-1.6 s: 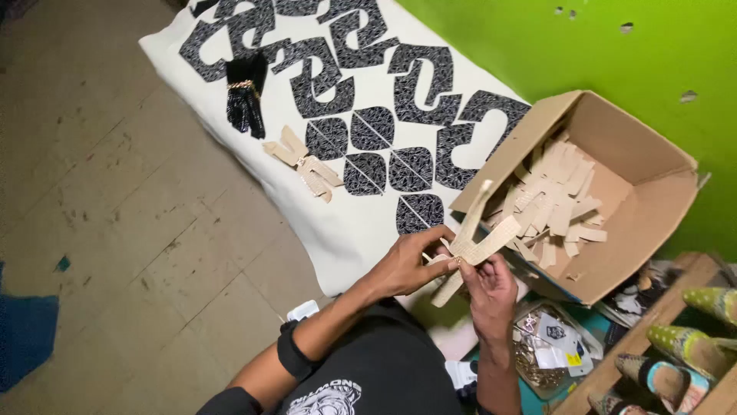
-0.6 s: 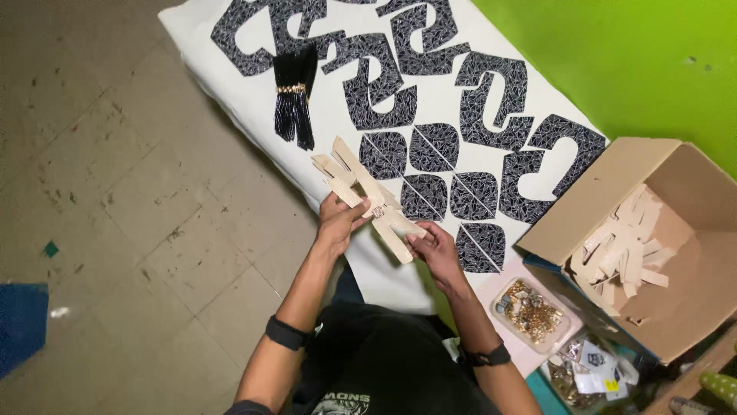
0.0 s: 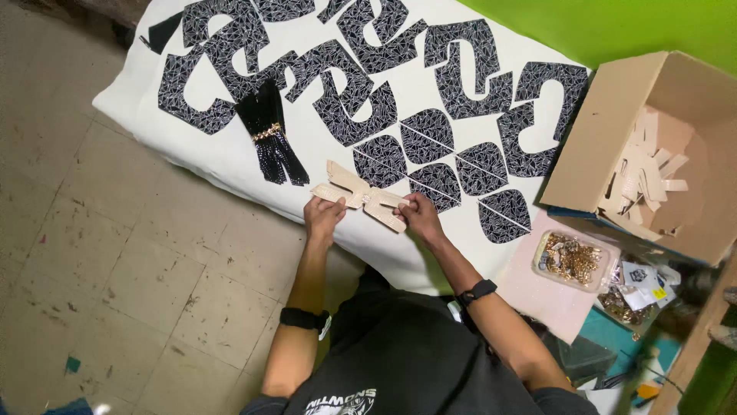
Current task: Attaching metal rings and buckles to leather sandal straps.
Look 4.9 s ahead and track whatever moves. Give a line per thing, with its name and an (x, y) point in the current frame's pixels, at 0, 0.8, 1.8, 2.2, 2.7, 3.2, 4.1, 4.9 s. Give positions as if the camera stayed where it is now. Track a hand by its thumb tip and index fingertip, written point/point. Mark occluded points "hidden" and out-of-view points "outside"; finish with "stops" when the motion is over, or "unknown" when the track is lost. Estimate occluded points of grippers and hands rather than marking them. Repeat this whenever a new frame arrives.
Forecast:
beige H-shaped leather sandal strap: (364, 199) (370, 195) (436, 213) stops
beige H-shaped leather sandal strap: hidden hidden hidden (668, 227) (731, 232) (662, 241) (651, 241) (651, 244)
left hand: (344, 201)/(336, 193) (361, 199)/(355, 198) (603, 244)/(596, 239) (621, 249)/(613, 245) (701, 246)/(690, 240) (640, 260)/(649, 243) stops
right hand: (401, 204)/(401, 203) (427, 215)/(432, 202) (646, 249)/(658, 233) (644, 246)/(641, 234) (719, 309)/(719, 303) (602, 280)/(603, 272) (604, 285)/(605, 283) (654, 288)/(641, 273)

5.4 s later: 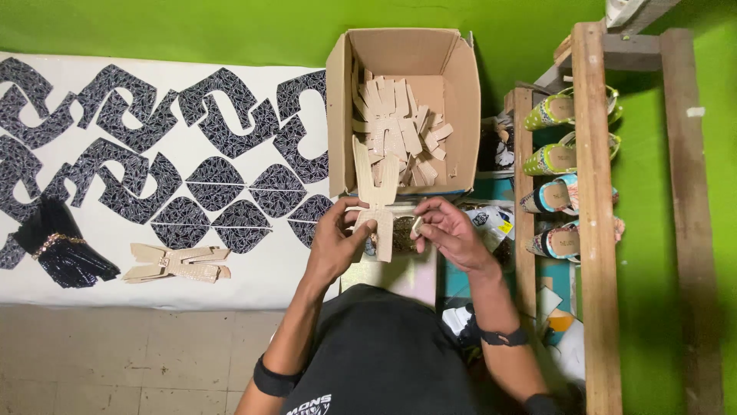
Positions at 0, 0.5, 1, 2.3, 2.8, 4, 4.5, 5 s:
beige H-shaped leather sandal strap: (378, 209) (387, 215) (389, 215) (362, 206) (355, 200) (353, 199) (356, 199) (359, 200)
left hand: (373, 225)/(369, 207) (379, 231)/(375, 210) (383, 235)/(379, 209) (360, 220)/(355, 201) (355, 217)/(349, 201) (352, 214)/(346, 197) (355, 215)/(350, 199) (359, 216)/(353, 200)
right hand: (424, 229)/(417, 215) (415, 227)/(406, 210) (410, 235)/(406, 209) (416, 239)/(417, 235) (388, 239)/(389, 235) (381, 234)/(380, 224) (398, 232)/(394, 217) (408, 243)/(401, 228)

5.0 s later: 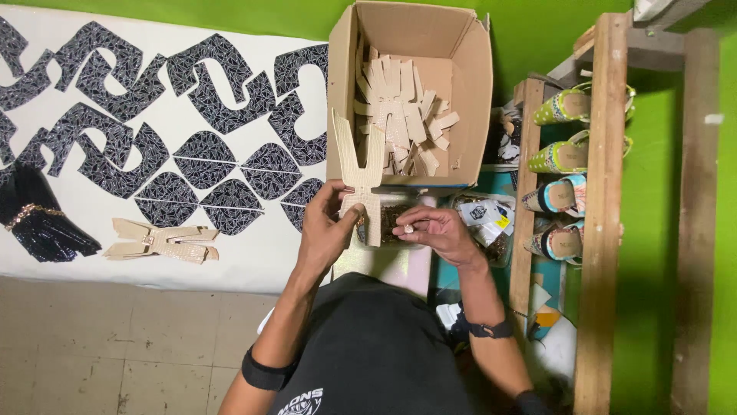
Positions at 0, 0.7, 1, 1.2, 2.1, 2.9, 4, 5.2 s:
beige H-shaped leather sandal strap: (362, 190) (364, 195) (376, 204) (384, 211) (387, 218) (388, 218) (390, 221) (398, 230)
small gold metal buckle: (408, 229) (394, 223) (394, 215) (397, 221) (390, 221) (388, 223) (393, 228) (399, 231)
left hand: (360, 207)/(355, 190) (362, 210)/(355, 194) (370, 219)/(364, 197) (374, 224)/(371, 200) (376, 234)/(376, 208) (380, 232)/(383, 206) (392, 229)/(390, 211) (391, 236)/(390, 226)
right hand: (409, 238)/(402, 222) (399, 233)/(392, 214) (399, 228)/(396, 206) (400, 234)/(397, 207) (395, 232)/(397, 201) (397, 231)/(399, 204) (398, 235)/(402, 213) (408, 240)/(408, 219)

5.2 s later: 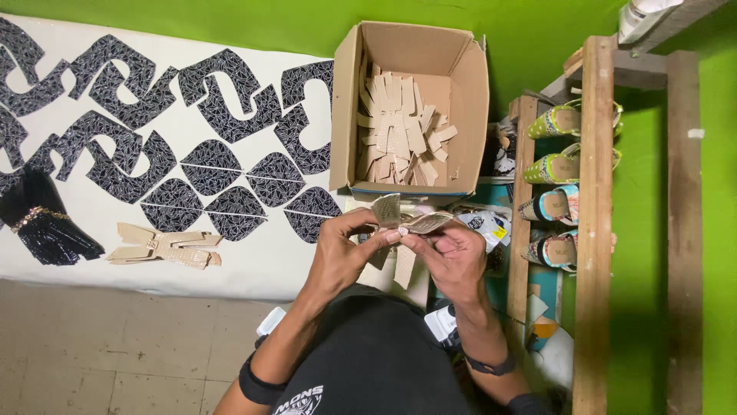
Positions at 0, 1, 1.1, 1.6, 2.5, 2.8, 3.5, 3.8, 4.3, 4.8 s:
beige H-shaped leather sandal strap: (401, 229) (407, 223) (409, 225) (392, 224) (389, 233) (393, 234) (400, 235) (395, 245) (398, 250) (406, 240)
left hand: (394, 235)/(393, 226) (366, 209)/(370, 192) (368, 212)/(378, 211) (388, 233)/(385, 217) (382, 237)/(385, 224) (385, 237)/(386, 224) (395, 242)/(390, 231) (401, 258)/(383, 244) (405, 264)/(381, 247) (400, 263)/(385, 211)
right hand: (410, 240)/(411, 219) (409, 239)/(419, 229) (415, 236)/(418, 231) (414, 230)/(410, 206) (398, 240)/(401, 221) (401, 239)/(404, 221) (407, 239)/(405, 217) (404, 246)/(403, 225) (408, 251)/(399, 223) (418, 259)/(415, 228)

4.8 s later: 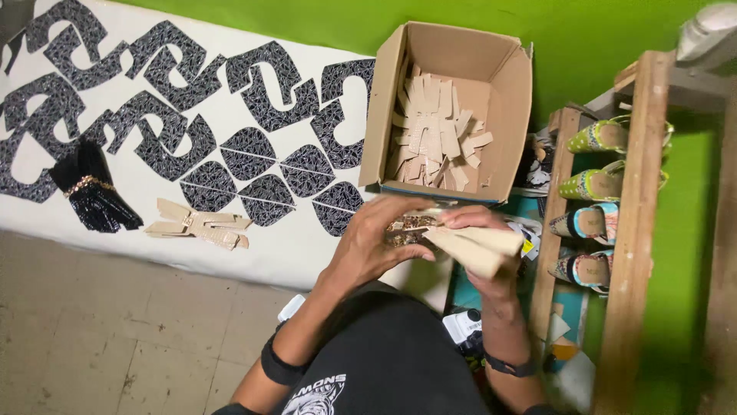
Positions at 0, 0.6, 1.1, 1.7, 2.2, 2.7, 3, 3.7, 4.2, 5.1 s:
beige H-shaped leather sandal strap: (443, 234) (424, 222) (412, 214) (336, 236) (220, 241) (197, 224) (199, 218) (172, 211) (172, 206) (195, 212)
small gold metal buckle: hidden (423, 222) (414, 218) (334, 239) (218, 241) (194, 226) (196, 216) (167, 208) (166, 204) (190, 207)
left hand: (435, 256)/(426, 203) (417, 226)/(384, 173) (403, 219)/(350, 150) (313, 229)/(304, 207) (166, 247)/(162, 240) (145, 233)/(150, 223) (150, 224)/(146, 217) (139, 223)/(151, 210) (155, 230)/(158, 215) (313, 224)/(321, 214)
right hand: (453, 254)/(454, 224) (434, 243)/(440, 228) (415, 231)/(416, 213) (347, 245)/(344, 227) (253, 240)/(254, 236) (226, 221)/(230, 213) (227, 210)/(228, 206) (186, 226)/(184, 213) (187, 233)/(187, 218) (362, 234)/(367, 226)

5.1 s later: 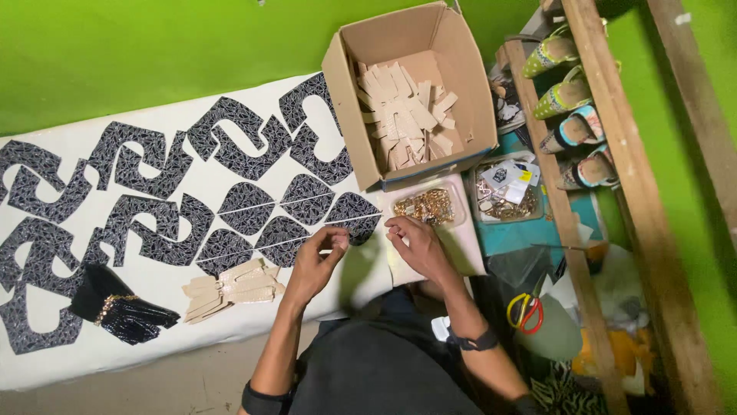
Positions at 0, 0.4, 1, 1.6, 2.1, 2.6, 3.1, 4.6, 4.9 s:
beige H-shaped leather sandal strap: hidden hidden hidden hidden (397, 137) (403, 114) (385, 174) (373, 184) (378, 186)
left hand: (344, 244)/(346, 233) (406, 181)/(401, 177) (409, 176)/(402, 170) (410, 178)/(404, 172) (414, 185)/(408, 176) (383, 173)/(397, 179) (395, 184)/(385, 169) (376, 189)/(373, 185) (380, 190)/(379, 185)
right hand: (391, 234)/(391, 225) (423, 157)/(422, 149) (402, 153)/(404, 150) (409, 144)/(409, 149) (399, 164)/(391, 148) (432, 147)/(434, 120) (449, 214)/(436, 204) (420, 219)/(421, 218) (429, 209)/(426, 200)

